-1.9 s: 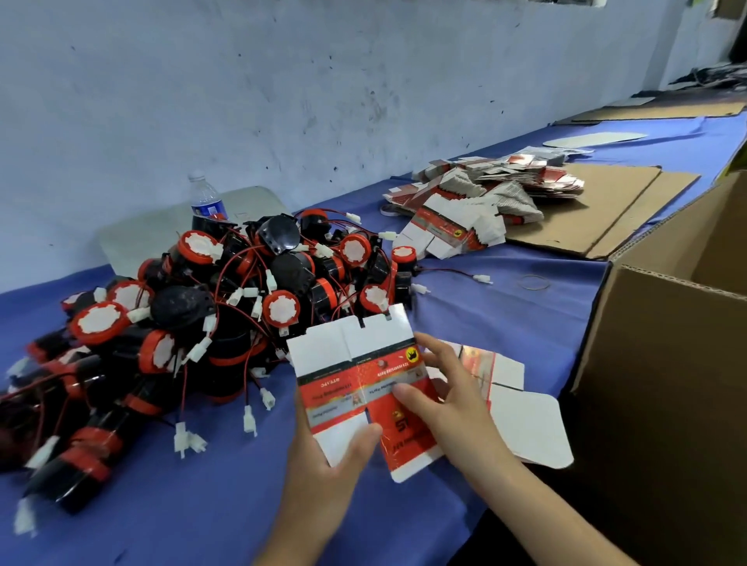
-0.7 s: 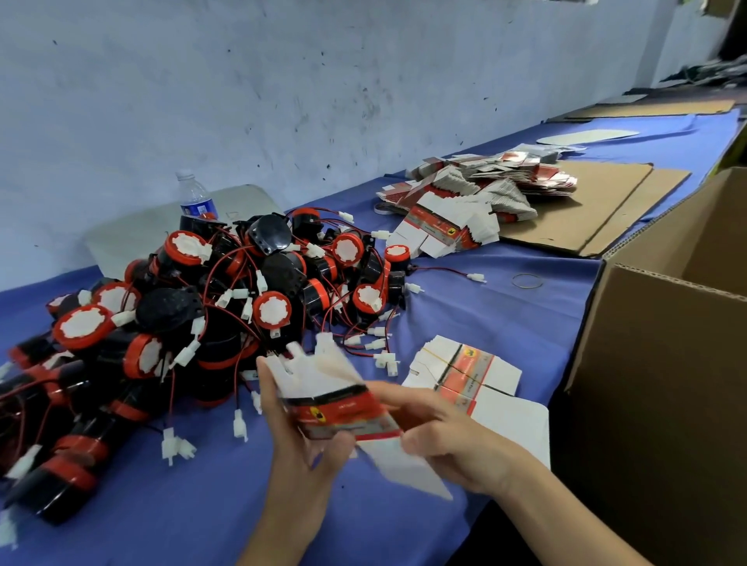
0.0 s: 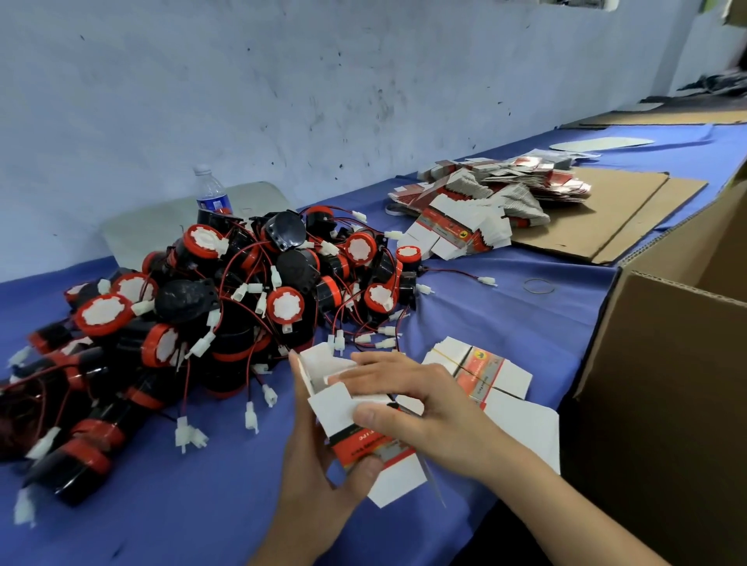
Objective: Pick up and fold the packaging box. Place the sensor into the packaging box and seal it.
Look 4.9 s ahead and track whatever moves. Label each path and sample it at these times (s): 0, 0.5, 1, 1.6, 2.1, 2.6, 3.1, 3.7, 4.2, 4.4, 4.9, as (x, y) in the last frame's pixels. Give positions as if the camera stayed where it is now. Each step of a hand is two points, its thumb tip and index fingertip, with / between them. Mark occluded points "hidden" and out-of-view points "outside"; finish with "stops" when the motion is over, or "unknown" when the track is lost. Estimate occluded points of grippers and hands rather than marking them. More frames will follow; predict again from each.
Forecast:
red and white packaging box: (356, 426) (361, 425) (359, 424) (356, 425) (359, 423) (324, 404) (248, 372) (276, 373) (296, 377) (320, 385) (334, 396)
black and red wired sensor: (381, 298) (381, 298) (381, 298) (381, 298) (381, 298) (381, 298) (381, 298) (327, 286) (374, 248) (350, 243) (337, 382)
left hand: (381, 457)/(322, 373) (392, 462)/(307, 354) (388, 458)/(361, 386) (387, 458)/(354, 403) (388, 462)/(355, 393) (322, 397)/(300, 357) (235, 382)/(245, 364) (314, 383)/(260, 362) (334, 408)/(276, 358) (351, 426)/(306, 371) (332, 413)/(333, 380)
right hand: (350, 405)/(333, 388) (354, 382)/(321, 329) (394, 358)/(373, 364) (389, 364)/(356, 366) (387, 368)/(357, 380) (372, 336)/(358, 335) (332, 298)/(339, 286) (326, 292)/(349, 272) (383, 244)/(369, 233) (352, 272)/(352, 220) (353, 398)/(335, 352)

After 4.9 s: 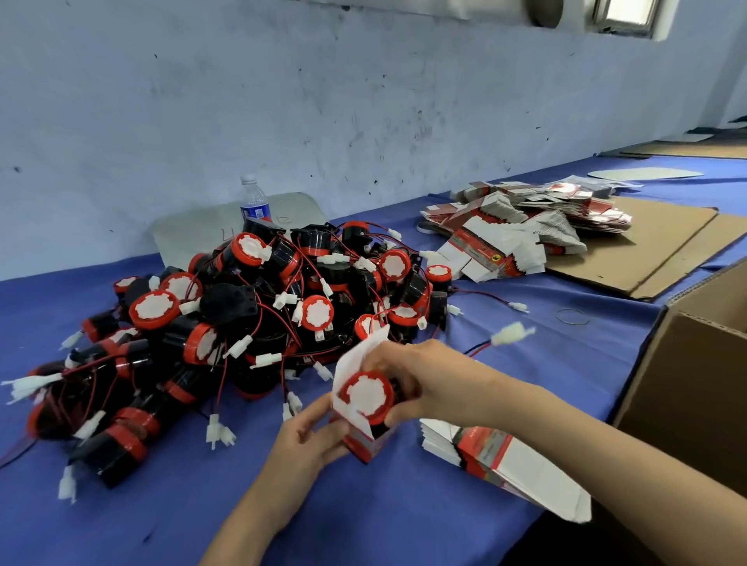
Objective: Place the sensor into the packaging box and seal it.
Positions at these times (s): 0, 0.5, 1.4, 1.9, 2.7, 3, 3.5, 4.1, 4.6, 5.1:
red and white packaging box: (362, 408) (343, 414) (351, 419) (341, 418) (347, 417) (346, 418) (350, 413) (359, 407) (373, 410) (374, 403)
black and red wired sensor: (369, 396) (344, 415) (349, 417) (340, 421) (342, 425) (343, 425) (349, 423) hidden hidden hidden
left hand: (360, 426)/(362, 393) (371, 439)/(334, 379) (367, 437)/(332, 374) (354, 422)/(323, 366) (347, 421)/(312, 363) (352, 419)/(318, 366) (377, 424)/(273, 370) (358, 437)/(355, 398) (375, 448)/(379, 407) (379, 450)/(384, 414)
right hand: (381, 413)/(366, 365) (353, 415)/(353, 392) (376, 387)/(366, 388) (346, 400)/(345, 389) (358, 366)/(372, 368) (377, 421)/(367, 395) (365, 400)/(372, 403) (370, 409)/(371, 388) (386, 394)/(392, 380) (390, 410)/(385, 390)

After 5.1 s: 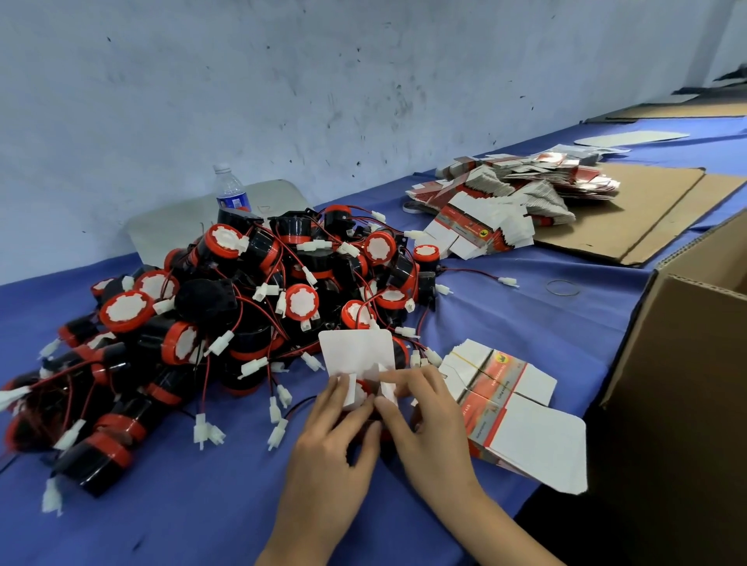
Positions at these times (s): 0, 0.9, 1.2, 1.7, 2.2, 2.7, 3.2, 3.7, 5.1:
left hand: (372, 437)/(374, 401) (347, 445)/(376, 407) (362, 449)/(378, 423) (365, 431)/(374, 405) (363, 431)/(373, 426) (387, 426)/(371, 378) (371, 408)/(366, 416) (333, 407)/(337, 393) (334, 408)/(342, 391)
right hand: (379, 397)/(371, 377) (386, 405)/(374, 384) (382, 404)/(375, 398) (383, 407)/(370, 409) (379, 399)/(357, 345) (345, 373)/(358, 378) (367, 386)/(351, 371) (368, 409)/(357, 381) (386, 388)/(335, 375)

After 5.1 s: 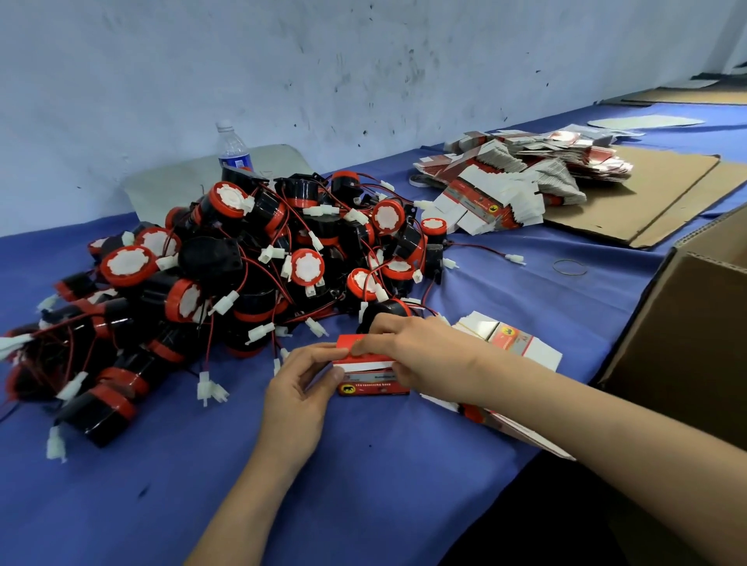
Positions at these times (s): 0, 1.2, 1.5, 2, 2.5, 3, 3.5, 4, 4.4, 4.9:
red and white packaging box: (369, 365) (367, 366) (367, 364) (366, 360) (366, 357) (364, 356) (351, 357) (362, 356) (364, 350) (357, 384)
left hand: (339, 371)/(348, 354) (370, 373)/(380, 361) (367, 375)/(377, 373) (366, 392)/(372, 388) (369, 385)/(366, 396) (373, 386)/(377, 381) (386, 381)/(295, 316) (393, 388)/(330, 327) (390, 385)/(369, 376) (368, 378)/(358, 370)
right hand: (392, 354)/(341, 339) (407, 359)/(375, 351) (396, 363)/(374, 351) (391, 362)/(377, 350) (391, 360)/(375, 347) (390, 359)/(376, 349) (356, 368)/(344, 322) (399, 313)/(356, 303) (387, 374)/(382, 375) (380, 379)/(370, 379)

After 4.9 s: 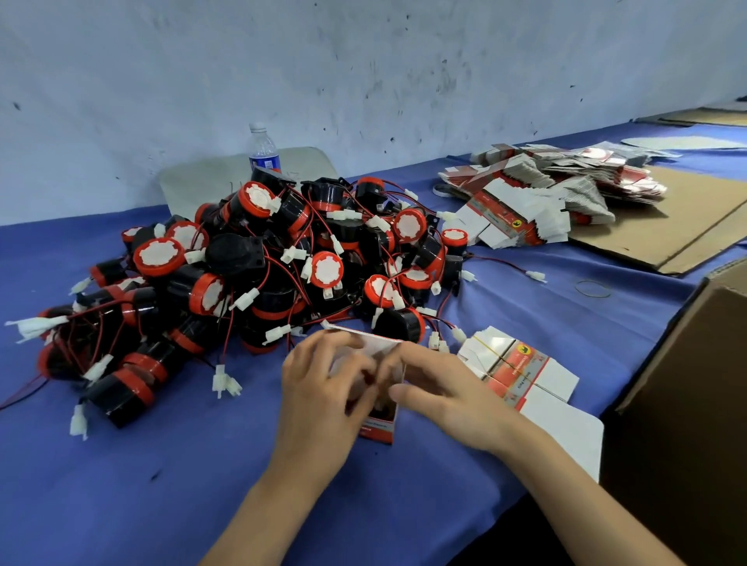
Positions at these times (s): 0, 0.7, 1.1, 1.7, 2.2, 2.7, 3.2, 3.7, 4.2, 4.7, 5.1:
red and white packaging box: (368, 391) (365, 397) (367, 389) (371, 395) (374, 394) (373, 397) (368, 405) (366, 407) (369, 406) (376, 404) (429, 393)
left hand: (378, 385)/(369, 376) (371, 404)/(366, 415) (366, 458)/(361, 393) (354, 433)/(377, 398) (372, 435)/(407, 438) (386, 417)/(358, 367) (380, 414)/(355, 382) (340, 409)/(354, 380) (338, 420)/(352, 390) (362, 448)/(359, 387) (445, 414)/(413, 349)
right hand: (391, 388)/(381, 386) (365, 393)/(382, 384) (368, 390)/(386, 384) (382, 383)/(380, 380) (379, 392)/(371, 385) (380, 395)/(390, 327) (374, 395)/(371, 385) (382, 416)/(375, 403) (385, 423)/(376, 413) (394, 425)/(372, 407) (436, 426)/(432, 362)

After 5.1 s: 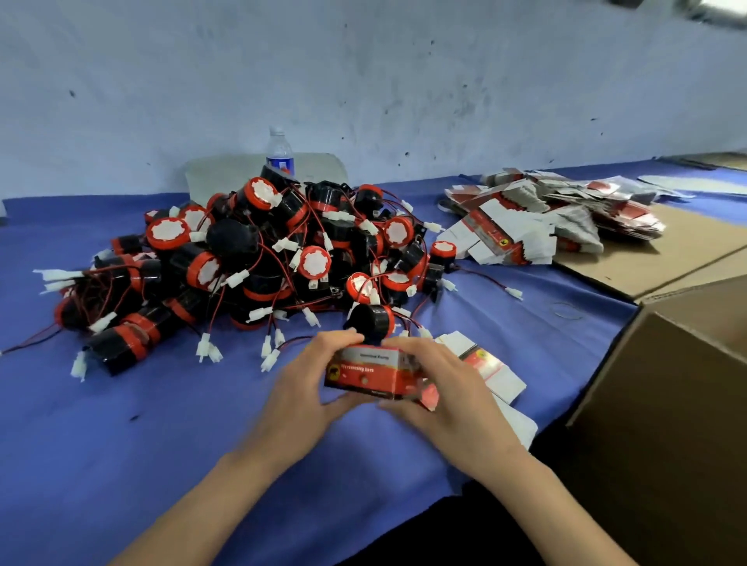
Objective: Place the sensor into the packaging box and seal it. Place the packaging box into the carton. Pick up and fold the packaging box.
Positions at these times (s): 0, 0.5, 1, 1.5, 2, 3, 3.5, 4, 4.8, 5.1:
red and white packaging box: (371, 371) outside hidden hidden hidden hidden hidden hidden hidden hidden
red and white packaging box: (482, 376) (482, 376) (459, 375) (454, 340) (406, 345) (376, 300) (387, 299) (390, 329) (385, 362) (387, 367)
rubber-banded stack of flat boxes: (481, 389) (481, 389) (452, 394) (456, 398) (471, 367) stops
left hand: (382, 390)/(364, 332) (425, 407)/(434, 348) (417, 412)/(431, 385) (415, 390)/(419, 354) (378, 343)/(381, 310) (319, 300)/(356, 286) (341, 305)/(384, 301) (375, 320)/(365, 283) (386, 358)/(369, 302) (391, 361)/(360, 290)
right hand: (373, 400)/(377, 344) outside (428, 424)/(430, 376) (473, 336)/(453, 330) (459, 342)/(455, 328) (347, 324)/(443, 262) (352, 333)/(464, 263) (374, 307)/(399, 279) (390, 311)/(362, 339) (392, 327)/(366, 321)

